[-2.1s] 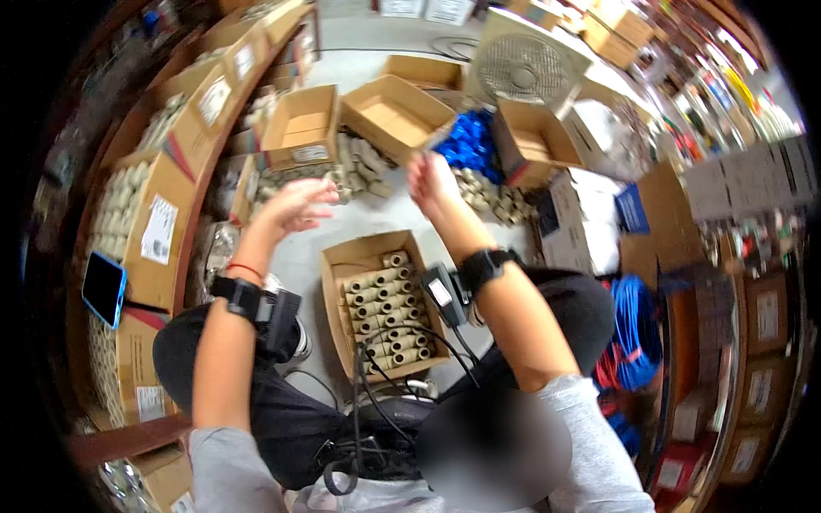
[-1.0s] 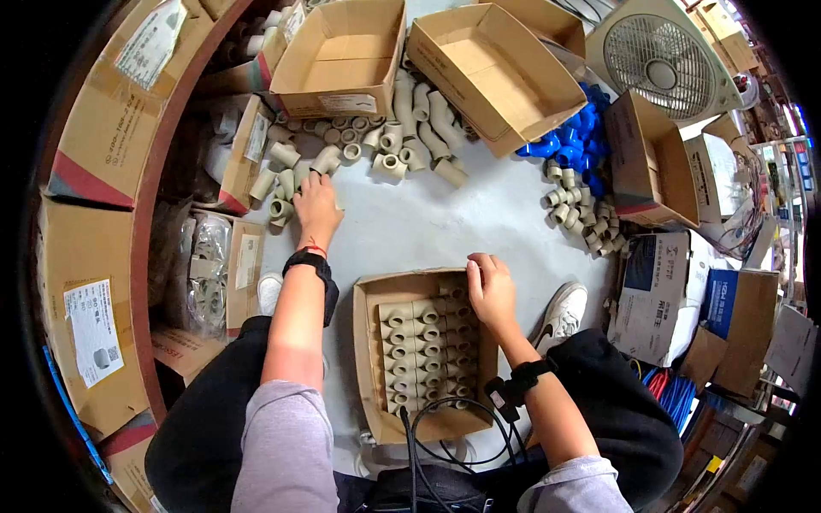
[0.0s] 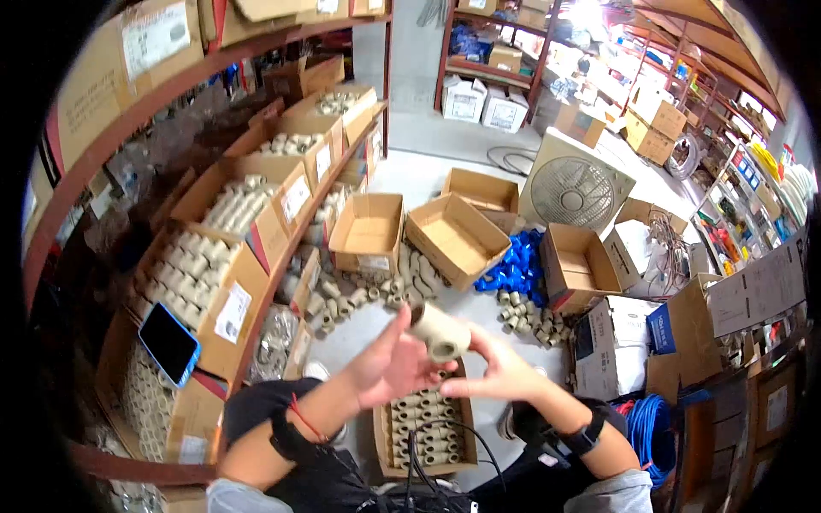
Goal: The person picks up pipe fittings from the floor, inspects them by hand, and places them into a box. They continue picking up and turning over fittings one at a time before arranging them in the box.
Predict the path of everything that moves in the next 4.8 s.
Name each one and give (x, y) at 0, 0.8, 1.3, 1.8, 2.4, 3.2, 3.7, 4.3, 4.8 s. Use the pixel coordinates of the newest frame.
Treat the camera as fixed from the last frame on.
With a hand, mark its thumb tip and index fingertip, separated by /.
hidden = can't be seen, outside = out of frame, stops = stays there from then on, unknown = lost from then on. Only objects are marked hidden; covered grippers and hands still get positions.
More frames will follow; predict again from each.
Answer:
beige plastic tee pipe fitting: (440, 333) (422, 419) (438, 423) (444, 424) (438, 410) stops
left hand: (398, 303)/(455, 335) (376, 393)/(459, 404) (400, 403)/(467, 404) (411, 405)/(470, 401) (403, 404)/(458, 384) (400, 407)/(458, 388) (399, 399)/(454, 382) (404, 409)/(454, 378) (402, 407)/(449, 380)
right hand: (445, 395)/(441, 321) (477, 366)/(460, 351) (472, 369)/(459, 348) (482, 375)/(503, 350) (480, 371)/(501, 345) (470, 385)/(481, 357) (467, 381)/(474, 360) (502, 369)/(504, 355) (532, 363)/(525, 358)

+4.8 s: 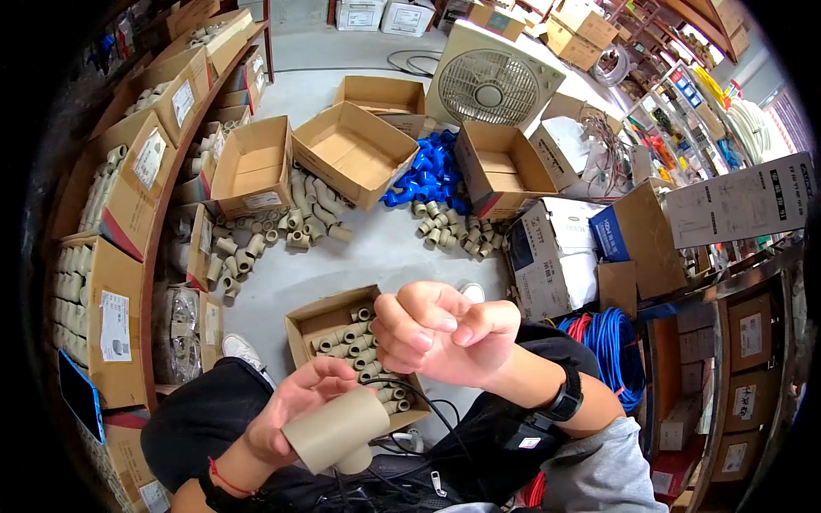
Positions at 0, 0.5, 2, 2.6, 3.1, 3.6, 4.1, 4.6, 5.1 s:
beige plastic tee pipe fitting: (336, 431) (336, 431) (338, 429) (351, 456) (351, 449) (342, 429) (333, 416) (319, 382) (354, 347)
left hand: (278, 452)/(349, 366) (278, 453)/(350, 370) (283, 450)/(350, 372) (364, 485)/(361, 435) (362, 470)/(363, 433) (344, 466)/(356, 430) (334, 450)/(335, 394) (345, 420)/(304, 333) (331, 402)/(306, 344)
right hand: (469, 340)/(456, 328) (453, 361)/(454, 329) (427, 378)/(409, 324) (392, 421)/(406, 372) (381, 420)/(399, 380) (371, 419)/(393, 381) (388, 389)/(423, 337) (359, 421)/(324, 332) (403, 343)/(352, 304)

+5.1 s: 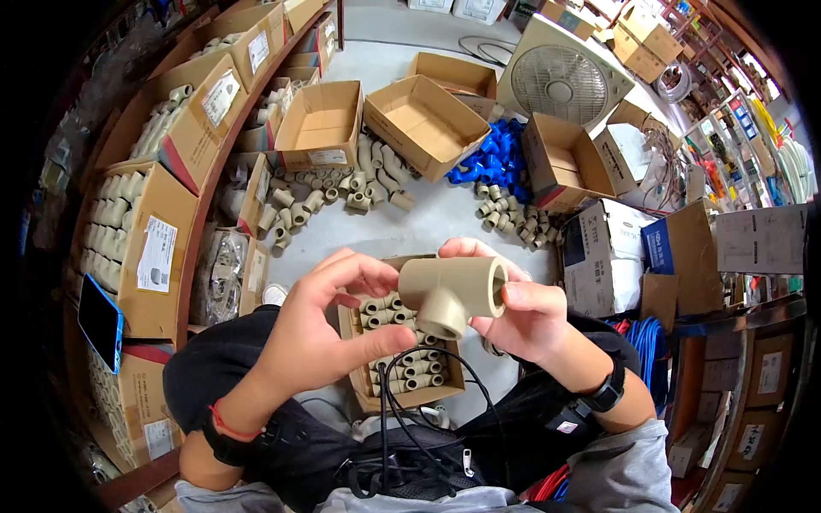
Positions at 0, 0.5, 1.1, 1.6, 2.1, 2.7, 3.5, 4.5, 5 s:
beige plastic tee pipe fitting: (449, 291) (460, 369) (476, 426) (417, 294) (396, 276) (392, 286) (396, 286) (394, 272) (394, 272)
left hand: (418, 344)/(395, 283) (422, 402)/(382, 366) (431, 453)/(375, 425) (402, 325)/(352, 308) (392, 278)/(373, 289) (389, 285)/(373, 287) (393, 290)/(376, 288) (337, 210)/(337, 214) (348, 195)/(346, 200)
right hand: (503, 290)/(450, 249) (520, 395)/(442, 287) (546, 441)/(441, 338) (477, 286)/(457, 264) (504, 241)/(497, 242) (559, 253)/(550, 256) (562, 275)/(555, 278) (416, 200)/(413, 201) (375, 193)/(371, 202)

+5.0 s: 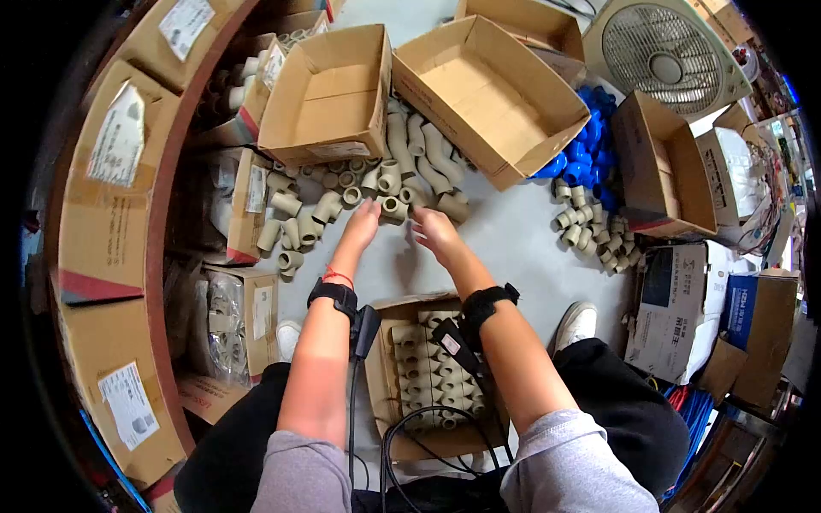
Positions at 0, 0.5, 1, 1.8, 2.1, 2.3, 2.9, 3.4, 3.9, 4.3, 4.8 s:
beige plastic tee pipe fitting: (393, 209) (393, 235) (412, 333) (409, 322) (414, 317) (414, 317) (413, 315) (412, 319) stops
beige plastic tee pipe fitting: (453, 208) (453, 208) (453, 208) (453, 208) (453, 208) (453, 208) (453, 207) (430, 219) (389, 373) (372, 385) (401, 406)
left hand: (374, 201)/(373, 202) (387, 218)/(376, 237) (411, 336)/(387, 317) (404, 316)/(389, 313) (402, 319)/(396, 324) (402, 322)/(396, 322) (405, 335)/(394, 320) (393, 327)/(404, 307) (370, 391)/(387, 378) (372, 407)/(374, 388) (362, 393)/(352, 375)
right hand: (413, 206)/(409, 211) (419, 209)/(410, 223) (500, 293)/(496, 292) (506, 295)/(506, 295) (508, 277)/(508, 278) (498, 259)/(500, 259) (460, 211)/(457, 206) (463, 215)/(455, 219) (402, 376)/(406, 371) (385, 420)/(365, 385) (406, 430)/(403, 403)

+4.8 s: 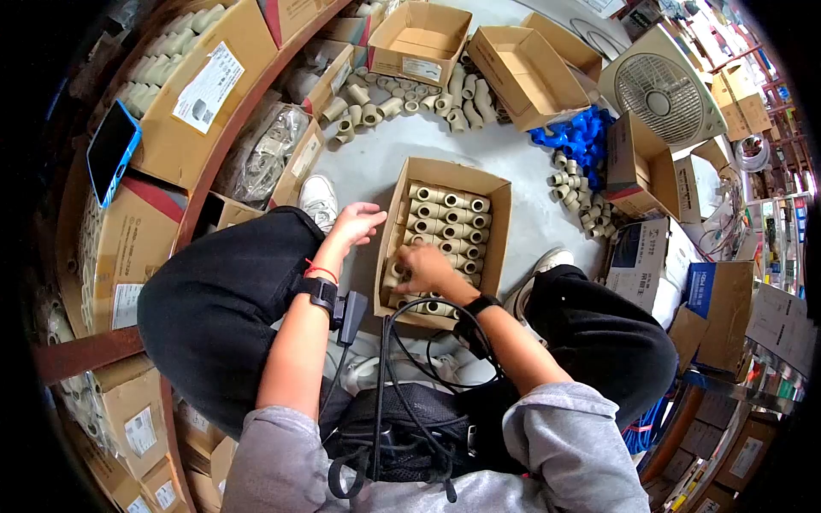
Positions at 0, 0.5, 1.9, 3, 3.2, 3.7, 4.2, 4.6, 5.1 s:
beige plastic tee pipe fitting: (399, 271) (394, 292) stops
left hand: (387, 215)/(377, 210) (393, 224)/(387, 217) (388, 215)/(389, 216) (390, 217)/(390, 217) (392, 219)/(389, 220) (397, 221)/(387, 221) (397, 222)/(385, 218) (399, 226)/(376, 245) (353, 160)/(349, 152)
right hand: (400, 288)/(406, 260) (396, 302)/(397, 267) (385, 271)/(397, 269) (393, 257)/(397, 243) (411, 222)/(413, 206) (413, 218)/(408, 191) (412, 219)/(412, 199) (430, 209)/(431, 194) (511, 179)/(519, 184)

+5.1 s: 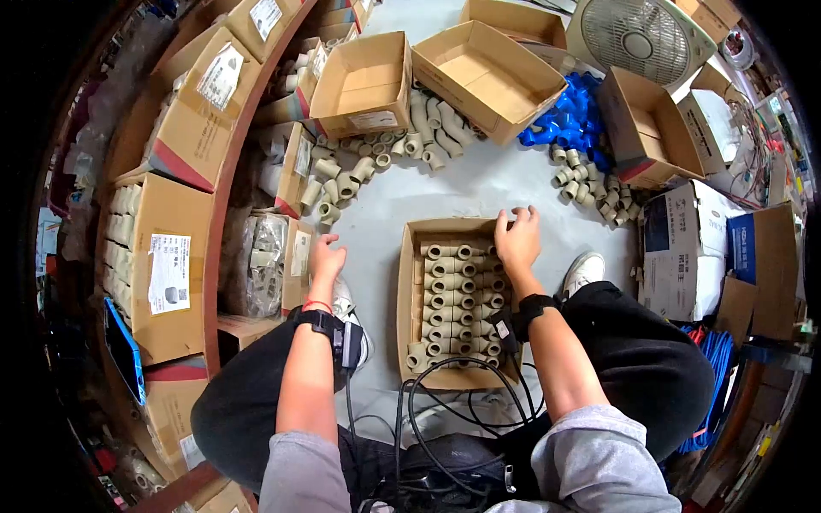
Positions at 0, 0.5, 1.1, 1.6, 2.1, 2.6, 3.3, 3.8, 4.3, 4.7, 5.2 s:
beige plastic tee pipe fitting: (328, 214) (329, 210) (370, 214) (397, 271) (414, 307) (413, 330) stops
beige plastic tee pipe fitting: (346, 186) (346, 186) (346, 186) (346, 186) (346, 186) (346, 186) (346, 186) (346, 186) (350, 185) (353, 194) (408, 189)
left hand: (342, 246)/(336, 238) (338, 226)/(332, 216) (354, 199)/(342, 201) (398, 247)/(395, 256) (404, 247)/(404, 247) (404, 249)/(405, 247) (401, 245)/(405, 244) (344, 205)/(340, 193) (354, 197)/(341, 178) (362, 201)/(343, 188) (402, 204)/(397, 179)
right hand: (505, 214)/(517, 213) (475, 205)/(487, 198) (471, 209)/(489, 179) (403, 292)/(412, 255) (415, 324)/(417, 291) (418, 345)/(410, 315) (428, 337)/(413, 317) (459, 215)/(470, 193) (456, 213)/(473, 191) (455, 213)/(472, 190) (454, 216)/(459, 192)

